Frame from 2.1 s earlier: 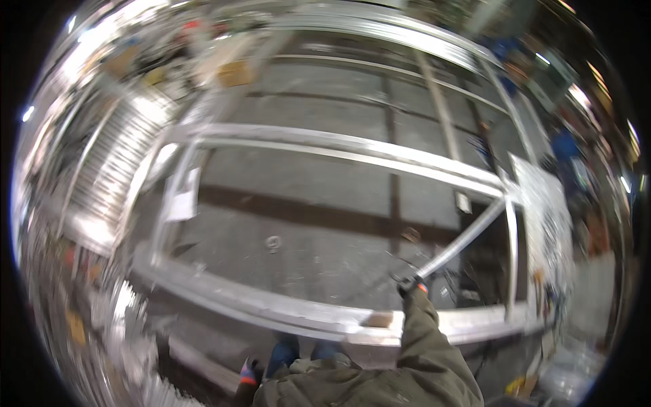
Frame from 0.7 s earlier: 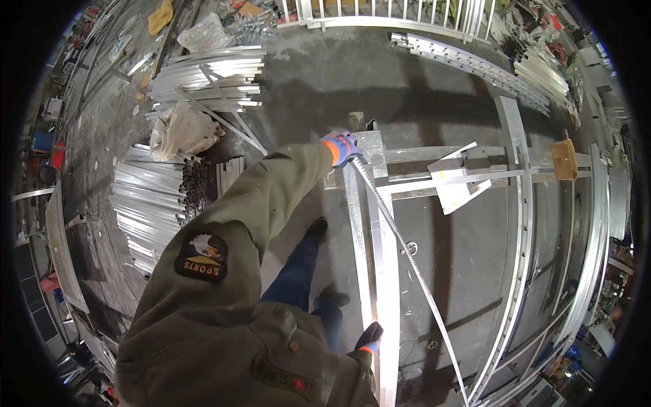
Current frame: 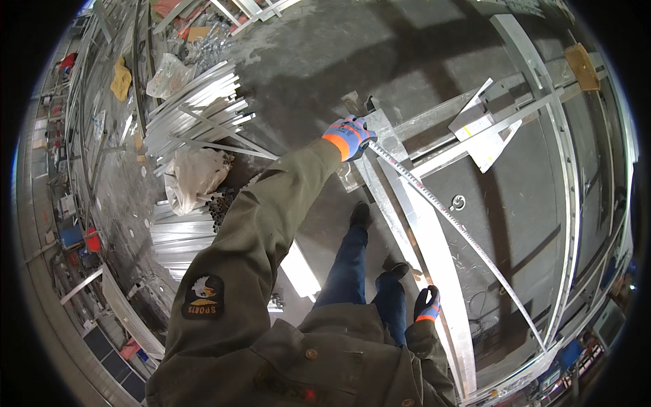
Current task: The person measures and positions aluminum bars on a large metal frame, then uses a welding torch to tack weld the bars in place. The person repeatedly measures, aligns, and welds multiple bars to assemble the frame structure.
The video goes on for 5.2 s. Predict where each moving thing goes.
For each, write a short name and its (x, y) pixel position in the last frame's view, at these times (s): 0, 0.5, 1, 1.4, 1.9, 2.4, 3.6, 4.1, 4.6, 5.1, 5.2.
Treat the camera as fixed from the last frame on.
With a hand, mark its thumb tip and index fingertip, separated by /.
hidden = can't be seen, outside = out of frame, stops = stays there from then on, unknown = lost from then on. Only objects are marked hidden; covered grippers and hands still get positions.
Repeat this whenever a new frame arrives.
tape measure: (364, 146) (363, 148) (363, 148) (363, 147) (363, 146) (363, 146) (422, 286) (439, 336) (465, 356) (460, 350) (454, 348)
aluminum cross bar: (513, 370) (513, 370) (513, 370) (513, 370) (513, 370) (513, 370) (513, 370) (513, 370) (513, 370) (528, 357) (509, 364)
left hand: (359, 145)/(372, 140) (357, 148)/(369, 141) (358, 147)/(369, 141) (358, 148)/(368, 141) (358, 148)/(368, 140) (358, 147)/(369, 143) (418, 297)/(431, 280) (436, 346)/(445, 328) (462, 358)/(471, 351) (463, 348)/(464, 343) (459, 345)/(460, 339)
right hand: (424, 291)/(429, 288) (424, 288)/(428, 285) (419, 261)/(436, 251) (420, 255)/(428, 249) (420, 253)/(428, 247) (416, 254)/(428, 246) (444, 310)/(442, 302) (434, 364)/(432, 357) (462, 380)/(463, 378) (530, 355)/(532, 358) (536, 352)/(537, 353)

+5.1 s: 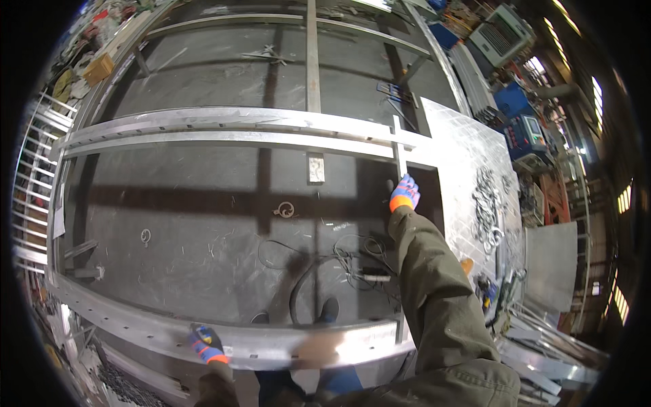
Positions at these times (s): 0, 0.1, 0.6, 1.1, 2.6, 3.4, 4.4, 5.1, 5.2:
aluminum cross bar: (403, 188) (405, 233) (403, 231) (404, 230) (406, 246) hidden hidden hidden hidden
left hand: (200, 329)/(195, 324) (192, 331)/(190, 325) (191, 336)/(185, 330) (188, 333)/(187, 325) outside outside (122, 388)/(125, 386) (94, 370)/(96, 370) (96, 374)/(99, 375)
right hand: (392, 184)/(405, 178) (400, 167)/(409, 164) (404, 170)/(405, 170) (404, 169)/(406, 169) (363, 334)/(359, 333) (226, 357)/(228, 355) (97, 317)/(102, 312) (100, 313)/(98, 309) (94, 315)/(92, 310)

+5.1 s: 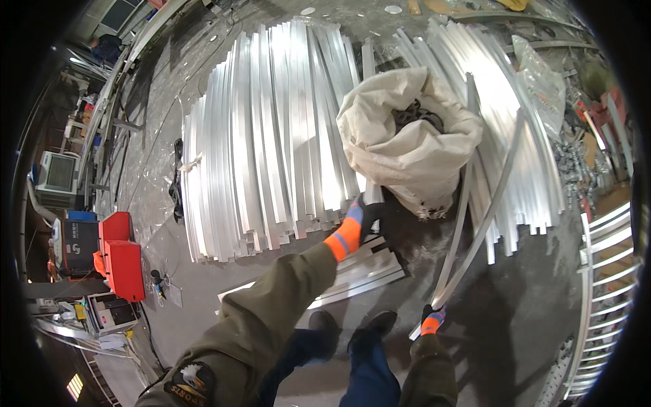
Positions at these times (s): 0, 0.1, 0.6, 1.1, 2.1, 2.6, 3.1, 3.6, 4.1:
pair of aluminum tubes: (371, 188) (357, 195) (388, 356) outside outside outside outside outside outside
left hand: (383, 210)/(383, 206) (365, 214)/(364, 207) outside outside outside outside outside outside outside
right hand: (429, 308)/(440, 303) (433, 317)/(446, 312) outside outside outside unknown

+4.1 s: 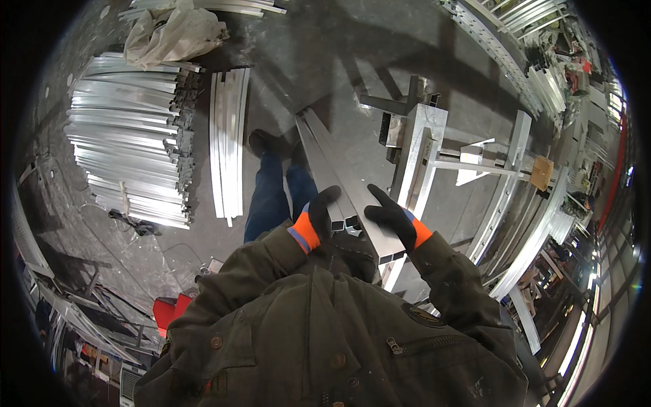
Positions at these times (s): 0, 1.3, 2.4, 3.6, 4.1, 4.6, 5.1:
aluminum square tube: (356, 183) (343, 174) (333, 169) (448, 234) (422, 233) (357, 197) (310, 173)
aluminum square tube: (348, 187) (337, 179) (331, 173) (455, 219) (470, 154) (486, 161) (486, 161)
pair of aluminum tubes: (323, 173) (304, 154) (207, 150) hidden hidden hidden hidden
left hand: (337, 188)/(355, 192) (332, 195)/(338, 194) (219, 225)/(209, 220) (401, 232)/(398, 229) (453, 154)/(455, 149) (402, 211)/(394, 204) (348, 193)/(350, 187)
right hand: (370, 210)/(368, 191) (360, 206)/(354, 189) (364, 220)/(363, 221) (362, 270)/(367, 266) (344, 251)/(347, 253) (202, 222)/(207, 226) (196, 149)/(196, 154)

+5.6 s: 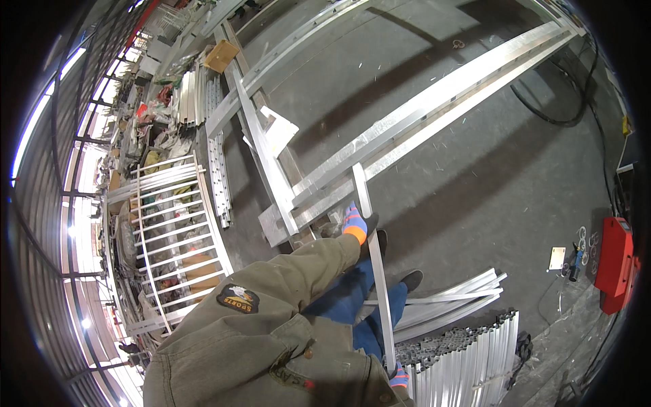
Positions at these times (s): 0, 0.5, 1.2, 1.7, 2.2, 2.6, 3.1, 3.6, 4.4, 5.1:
aluminum square tube: (378, 270) (394, 257) (398, 232) (409, 248) (408, 249) (406, 254) (365, 177) (366, 161) (338, 122) (331, 114)
left hand: (372, 214)/(354, 203) (364, 174)/(341, 158) (366, 165)/(348, 154) (365, 164)/(351, 152) (365, 165)/(350, 152) (364, 163)/(349, 150) (364, 164)/(353, 149) (370, 165)/(362, 153) (376, 170)/(371, 159) (379, 173)/(375, 160)
right hand: (380, 371)/(394, 365) (419, 351)/(427, 343) (448, 328)/(453, 322) (446, 328)/(453, 321) (452, 334)/(458, 327) (448, 342)/(455, 334) (410, 263)/(414, 248) (426, 286)/(435, 284) (402, 222)/(406, 216) (387, 147)/(388, 138)

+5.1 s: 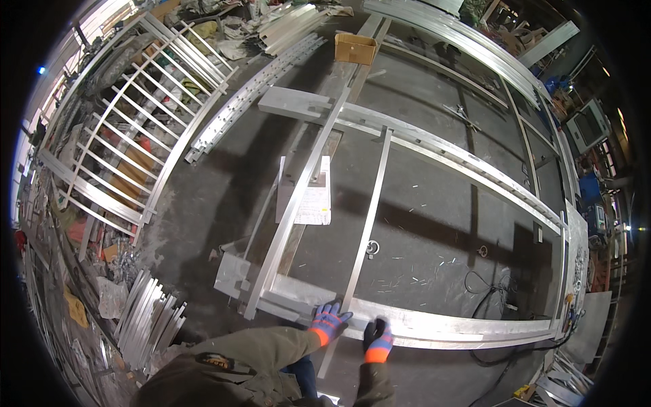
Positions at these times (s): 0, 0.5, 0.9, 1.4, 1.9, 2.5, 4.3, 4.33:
aluminum square tube: (364, 242) (374, 221) (383, 226) (382, 224) (381, 223) (362, 253) (407, 276) (407, 276)
aluminum square tube: (264, 209) (264, 209) (264, 209) (264, 209) (264, 209) (264, 209) (499, 386) (496, 386)
left hand: (344, 326)/(350, 313) (342, 337)/(354, 326) (345, 364)/(351, 337) (345, 365)/(350, 342) (344, 364)/(351, 338) (324, 330)/(344, 321) (444, 406)/(442, 401) (456, 397)/(452, 396)
right hand: (368, 323)/(376, 317) (381, 157)/(397, 155) (390, 151)/(401, 149) (387, 146)/(399, 145) (388, 137)/(401, 137) (364, 342)/(365, 341) outside outside

